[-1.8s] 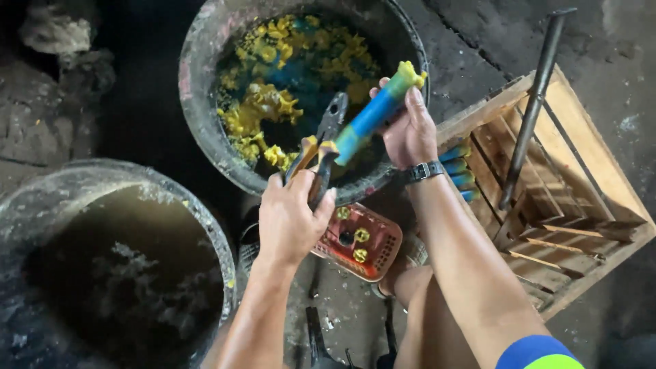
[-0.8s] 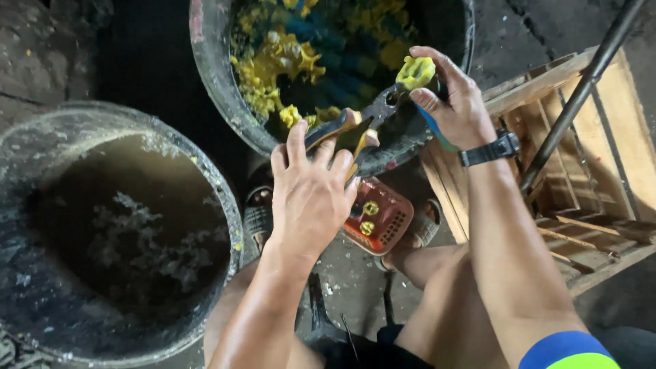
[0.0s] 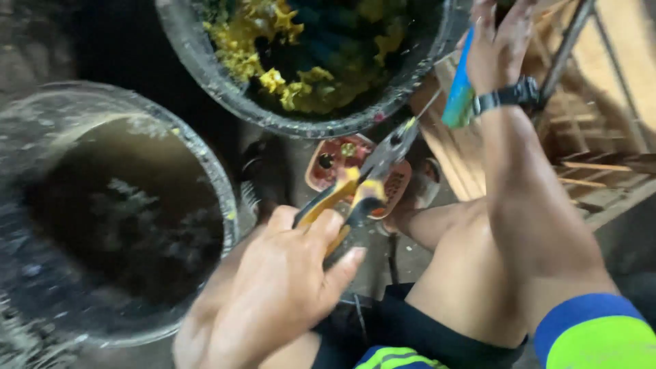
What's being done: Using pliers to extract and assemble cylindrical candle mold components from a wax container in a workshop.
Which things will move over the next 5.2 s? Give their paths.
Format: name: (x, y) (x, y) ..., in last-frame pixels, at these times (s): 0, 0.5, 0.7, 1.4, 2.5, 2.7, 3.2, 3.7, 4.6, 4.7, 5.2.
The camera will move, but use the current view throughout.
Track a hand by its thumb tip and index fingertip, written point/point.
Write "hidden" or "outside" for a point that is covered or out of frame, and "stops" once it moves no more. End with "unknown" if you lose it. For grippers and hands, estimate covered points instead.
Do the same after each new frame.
pliers with yellow and black handles: (363, 184) (326, 185) (344, 200) (347, 203) (335, 150) (336, 147) (333, 146) (308, 136) (305, 135) (311, 131) (301, 80)
blue cylindrical candle mold: (464, 67) (378, 217) (380, 223) (380, 223) (412, 167) (490, 133) (504, 122) hidden hidden hidden hidden
blue cylindrical candle mold: hidden hidden hidden hidden hidden hidden hidden hidden (372, 22) (375, 20) (353, 27)
left hand: (354, 246)/(332, 220) (324, 196)/(319, 196) (341, 211)/(335, 209) (349, 217)/(344, 218) (340, 176)/(317, 170) (341, 176)/(318, 169) (341, 177)/(318, 172) (321, 169)/(299, 165) (310, 169)/(304, 166) (318, 166)/(303, 161) (315, 137)/(298, 125)
right hand: outside (361, 193)/(376, 182) (360, 197)/(376, 183) (364, 204)/(372, 199) (394, 173)/(404, 142) (461, 135)/(478, 108) (497, 113)/(513, 94) (386, 64)/(378, 62) (390, 35)/outside (396, 24)/outside (357, 24)/outside

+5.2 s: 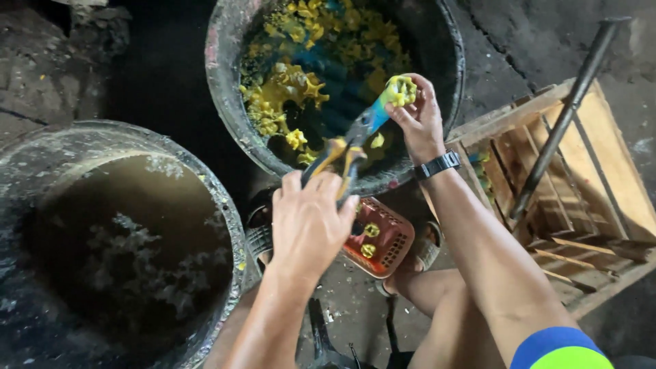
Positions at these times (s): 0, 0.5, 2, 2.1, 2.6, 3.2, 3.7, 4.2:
pliers with yellow and black handles: (343, 153) (343, 144) (364, 247) (359, 246) (351, 220) (358, 216) (360, 230) (352, 226)
blue cylindrical candle mold: (382, 108) (373, 102) (395, 274) (392, 281) (415, 242) (516, 183) hidden hidden
left hand: (352, 202)/(335, 189) (355, 198)/(334, 177) (367, 262)/(362, 262) (365, 259)/(358, 261) (350, 234)/(343, 241) (356, 246)/(355, 249) (370, 263)/(365, 270) (360, 253)/(353, 261)
right hand: (386, 106)/(407, 78) (377, 105)/(386, 80) (371, 248)/(380, 243) (365, 253)/(376, 251) (399, 236)/(402, 206) (519, 166)/(532, 158) (356, 135)/(361, 132) (351, 153)/(359, 144)

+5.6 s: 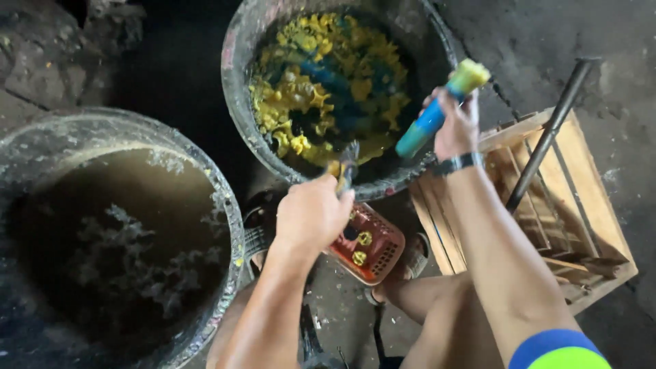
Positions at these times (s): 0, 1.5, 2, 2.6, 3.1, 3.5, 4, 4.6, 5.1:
pliers with yellow and black handles: (342, 171) (374, 160) (367, 236) (358, 247) (364, 249) (360, 249) (354, 233) (377, 205) (365, 188)
blue cylindrical candle mold: (439, 111) (427, 153) (442, 222) (390, 275) (379, 267) (374, 259) (398, 270) (400, 263) (512, 178)
left hand: (351, 195)/(336, 198) (379, 206)/(367, 193) (370, 266)/(359, 267) (358, 263)/(351, 261) (370, 269)/(366, 275) (360, 268)/(357, 273) (354, 245)/(348, 252) (371, 225)/(362, 230) (365, 219)/(350, 215)
right hand: (442, 86)/(454, 81) (410, 133)/(414, 94) (432, 170)/(417, 164) (364, 249)/(374, 240) (375, 246)/(381, 228) (370, 254)/(381, 241) (380, 238)/(390, 230) (397, 215)/(388, 231) (566, 175)/(563, 167)

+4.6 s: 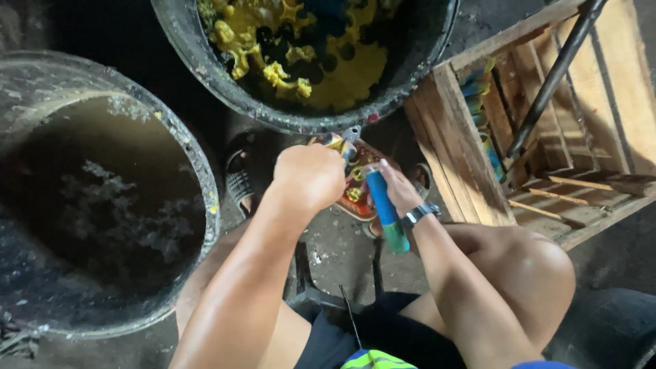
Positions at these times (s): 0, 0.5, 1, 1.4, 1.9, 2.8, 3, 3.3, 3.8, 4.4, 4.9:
pliers with yellow and black handles: (340, 148) (325, 128) (271, 73) (241, 67) (288, 48) (170, 8) (169, 0) outside (250, 22) (306, 23) (314, 63)
blue cylindrical candle mold: (384, 208) (525, 94) (511, 108) (501, 117) (490, 127) stops
blue cylindrical candle mold: hidden hidden hidden hidden hidden (314, 14) (337, 16) outside outside (403, 14) (398, 44)
left hand: (332, 172)/(328, 179) (326, 166)/(311, 162) (286, 123)/(269, 116) (265, 119)/(251, 111) (300, 115)/(294, 111) (204, 77)/(224, 70) (211, 75)/(238, 71) (248, 76)/(260, 65) (279, 77)/(283, 90) (339, 99)/(311, 88) (326, 131)/(300, 121)
right hand: (376, 155)/(368, 174) (597, 83)/(595, 72) (478, 25)/(472, 12) (327, 27)/(329, 15) (342, 75)/(358, 80) (310, 22)/(319, 2) (352, 11)/outside outside outside (386, 13)/outside (412, 4)/outside

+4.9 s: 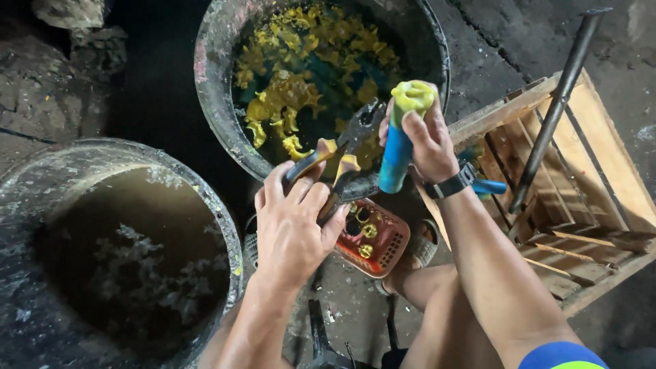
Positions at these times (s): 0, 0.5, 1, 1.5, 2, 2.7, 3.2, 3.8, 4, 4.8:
pliers with yellow and black handles: (336, 156) (335, 155) (336, 147) (331, 154) (351, 165) (342, 233) (349, 253) (352, 258) (357, 259) (349, 183)
blue cylindrical candle mold: (401, 138) (398, 143) (387, 158) (406, 147) (408, 134) (461, 187) (394, 273) (391, 280) (394, 281) (455, 205)
left hand: (346, 207)/(324, 199) (343, 203)/(324, 194) (361, 195)/(342, 187) (344, 203)/(322, 195) (350, 211)/(336, 198) (348, 266)/(332, 257) (345, 272)/(339, 271) (362, 273)/(354, 281) (362, 275)/(357, 281) (358, 213)/(335, 212)
right hand: (410, 114)/(406, 89) (413, 106)/(390, 80) (396, 106)/(367, 116) (376, 127)/(393, 94) (400, 132)/(400, 91) (462, 131)/(454, 124) (362, 242)/(374, 238) (375, 254)/(382, 248) (376, 257)/(383, 250) (436, 212)/(443, 181)

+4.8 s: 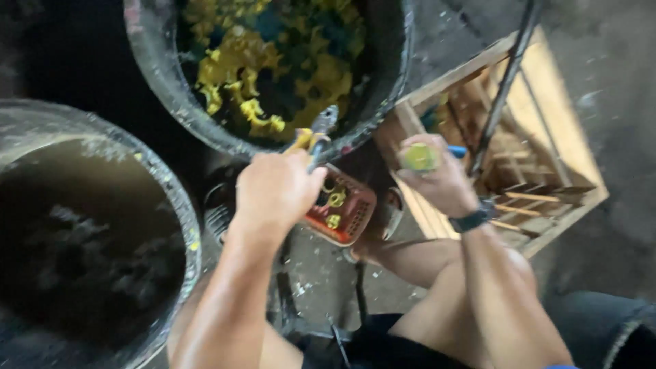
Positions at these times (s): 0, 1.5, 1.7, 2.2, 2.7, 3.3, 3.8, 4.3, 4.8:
pliers with yellow and black handles: (312, 141) (203, 120) (220, 129) (230, 100) (256, 101) (308, 82) (336, 62) (275, 73) (316, 90)
blue cylindrical candle mold: hidden hidden hidden (286, 78) (334, 47) (367, 64) (365, 98) (376, 79) (368, 78)
left hand: (322, 174)/(297, 174) (223, 152)/(201, 168) (238, 162)/(213, 175) (253, 140)/(229, 141) (278, 145)/(256, 147) (321, 135)/(299, 124) (352, 115)/(327, 115) (298, 131)/(273, 122) (330, 139)/(307, 132)
right hand: (403, 172)/(409, 140) (259, 101)/(269, 93) (249, 92)/(261, 85) (292, 86)/(296, 92) (352, 54)/(381, 22) (404, 28)/(399, 6) (392, 15)/(355, 19) (348, 57)/(369, 20) (344, 75)/(362, 28)

